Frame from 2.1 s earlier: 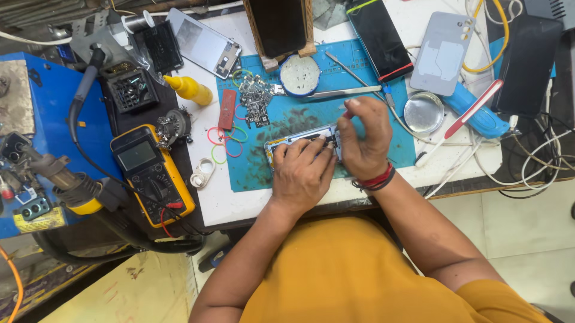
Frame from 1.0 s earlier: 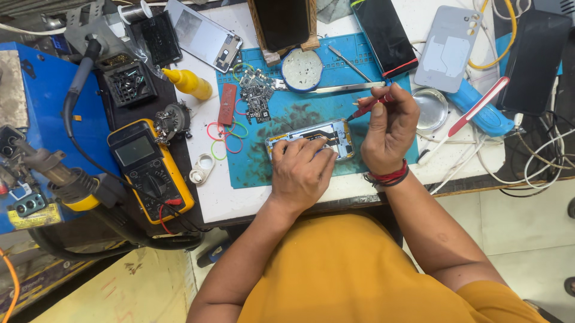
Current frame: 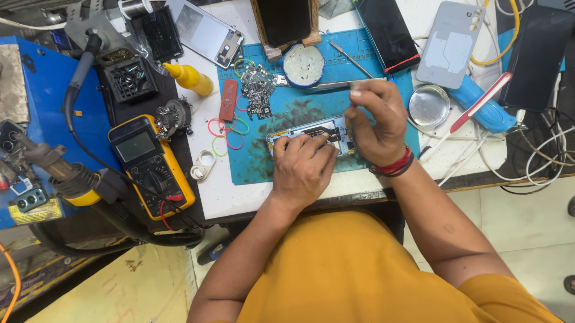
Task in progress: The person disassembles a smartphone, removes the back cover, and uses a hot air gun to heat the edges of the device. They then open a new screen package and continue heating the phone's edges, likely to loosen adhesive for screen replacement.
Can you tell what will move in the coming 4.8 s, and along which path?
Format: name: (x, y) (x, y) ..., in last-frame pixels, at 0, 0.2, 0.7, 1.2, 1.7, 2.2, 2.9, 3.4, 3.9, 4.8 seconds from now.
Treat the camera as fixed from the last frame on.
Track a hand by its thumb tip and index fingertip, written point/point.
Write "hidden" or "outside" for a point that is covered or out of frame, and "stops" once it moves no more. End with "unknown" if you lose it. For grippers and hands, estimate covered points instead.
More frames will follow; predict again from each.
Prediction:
smartphone with back cover removed: (311, 141) (311, 140) (310, 141) (310, 140) (308, 139) (307, 139) (310, 140) (316, 133) (309, 121) (300, 161)
red precision screwdriver: (351, 109) (354, 103) (353, 104) (374, 133) (365, 144) (355, 149) (381, 121) (379, 100) (372, 120) (389, 99)
left hand: (336, 152)/(331, 149) (336, 153)/(331, 148) (336, 153)/(331, 149) (336, 156)/(335, 146) (340, 162)/(331, 152) (338, 160)/(330, 152) (338, 157)/(332, 150) (341, 150)/(333, 121) (317, 116)/(319, 97) (290, 143)/(317, 122)
right hand: (350, 106)/(353, 92) (354, 103)/(356, 89) (358, 101)/(358, 85) (390, 132)/(411, 108) (375, 147)/(392, 129) (359, 152)/(361, 145) (380, 121)/(403, 99) (368, 116)/(377, 98) (362, 117)/(368, 103) (339, 95)/(332, 83)

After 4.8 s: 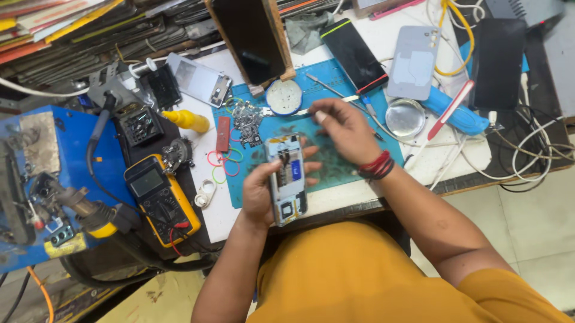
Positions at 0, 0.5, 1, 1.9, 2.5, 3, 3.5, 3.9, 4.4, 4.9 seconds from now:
smartphone with back cover removed: (287, 179) (315, 166) (319, 165) (319, 161) (318, 153) (318, 150) (318, 151) (290, 154) (295, 149) (312, 145)
left hand: (276, 163)/(301, 143) (302, 176)/(321, 135) (302, 175)/(324, 135) (301, 176)/(324, 135) (302, 168)/(324, 130) (302, 166)/(325, 130) (304, 163)/(321, 132) (304, 164)/(309, 133) (304, 152)/(310, 131) (301, 155)/(323, 123)
right hand: (318, 117)/(312, 108) (324, 161)/(339, 141) (328, 160)/(344, 143) (330, 159)/(342, 147) (330, 153)/(339, 145) (329, 159)/(336, 152) (331, 158)/(338, 153) (329, 155)/(333, 151) (323, 155)/(322, 146) (323, 145)/(338, 129)

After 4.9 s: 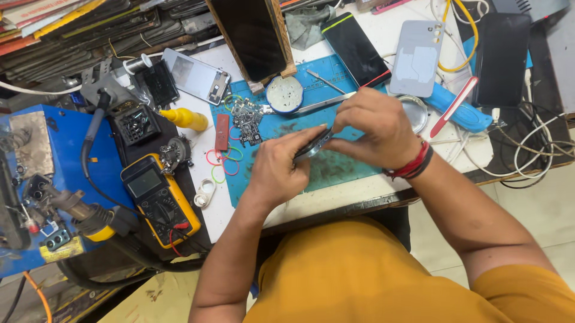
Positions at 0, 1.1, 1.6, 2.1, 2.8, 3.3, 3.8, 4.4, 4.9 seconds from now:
smartphone with back cover removed: (314, 145) (301, 140) (296, 139) (309, 162) (308, 158) (307, 159) (306, 160) (308, 161) (314, 165)
red precision screwdriver: (362, 114) (362, 114) (362, 114) (364, 112) (363, 150) (354, 155) (346, 165) (346, 118) (353, 128)
left hand: (302, 156)/(325, 123) (314, 140)/(312, 124) (310, 143)/(303, 124) (321, 164)/(318, 129) (327, 177)/(317, 144) (327, 177)/(321, 155) (326, 177)/(321, 155) (325, 177)/(307, 142) (327, 183)/(303, 158)
right hand: (325, 145)/(341, 129) (313, 138)/(325, 125) (310, 139)/(313, 138) (360, 120)/(363, 110) (364, 156)/(393, 132) (357, 161)/(377, 143) (341, 169)/(356, 164) (347, 123)/(343, 106) (349, 159)/(338, 140)

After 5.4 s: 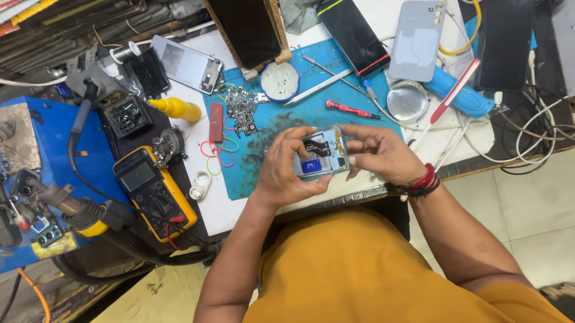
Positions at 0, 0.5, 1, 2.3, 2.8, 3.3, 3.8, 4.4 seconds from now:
smartphone with back cover removed: (316, 153) (323, 151) (296, 142) (302, 153) (300, 158) (286, 153) (280, 156) (272, 161)
metal tweezers: (319, 87) (319, 87) (319, 87) (319, 87) (319, 87) (319, 87) (319, 87) (305, 95)
left hand: (329, 176)/(302, 152) (328, 174)/(311, 144) (322, 169)/(305, 129) (288, 169)/(317, 140) (306, 185)/(321, 140) (290, 181)/(304, 137) (284, 180)/(292, 137) (279, 184)/(291, 142)
right hand: (353, 160)/(335, 130) (354, 157)/(334, 133) (351, 155)/(324, 139) (350, 156)/(348, 152) (354, 156)/(348, 151) (372, 121)/(375, 111) (388, 150)/(393, 143) (325, 93)/(313, 77)

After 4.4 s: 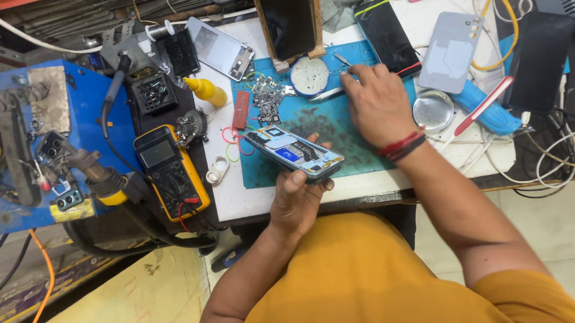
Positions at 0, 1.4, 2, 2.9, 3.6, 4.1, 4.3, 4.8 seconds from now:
smartphone with back cover removed: (293, 153) (304, 209) (292, 202) (295, 194) (303, 201) (304, 196) (302, 195) (299, 177)
metal tweezers: (334, 92) (393, 211) (362, 172) (375, 196) (366, 198) (360, 194) (359, 192) (377, 188)
left hand: (299, 174)/(312, 138) (355, 192)/(302, 163) (343, 189)/(325, 159) (349, 195)/(312, 151) (338, 190)/(297, 162) (330, 183)/(299, 161) (340, 190)/(296, 162) (350, 189)/(310, 146)
right hand: (350, 94)/(342, 77) (369, 204)/(378, 185) (356, 162)/(355, 146) (352, 192)/(351, 171) (345, 190)/(347, 174) (341, 186)/(338, 170) (341, 186)/(336, 170) (355, 185)/(362, 167)

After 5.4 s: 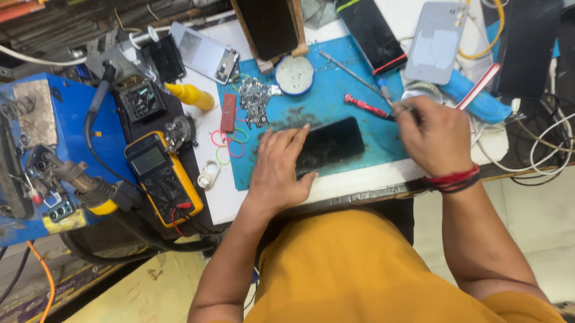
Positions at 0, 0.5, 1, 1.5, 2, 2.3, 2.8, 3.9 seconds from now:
metal tweezers: (406, 109) hidden hidden hidden hidden (384, 98) stops
blue-handled blade tool: (384, 86) (382, 84) (381, 81) (380, 79) (367, 62) (407, 61) (397, 130) (406, 122)
pale blue phone back cover: (435, 43) (435, 43) (429, 30) stops
left hand: (314, 177)/(305, 127) (330, 170)/(308, 116) stops
right hand: (402, 107)/(407, 112) (362, 80)/(372, 75) (374, 83)/(389, 79) (391, 84)/(395, 81) (381, 85)/(397, 78) (407, 106)/(411, 104) (369, 124)/(372, 118) (368, 124)/(368, 118)

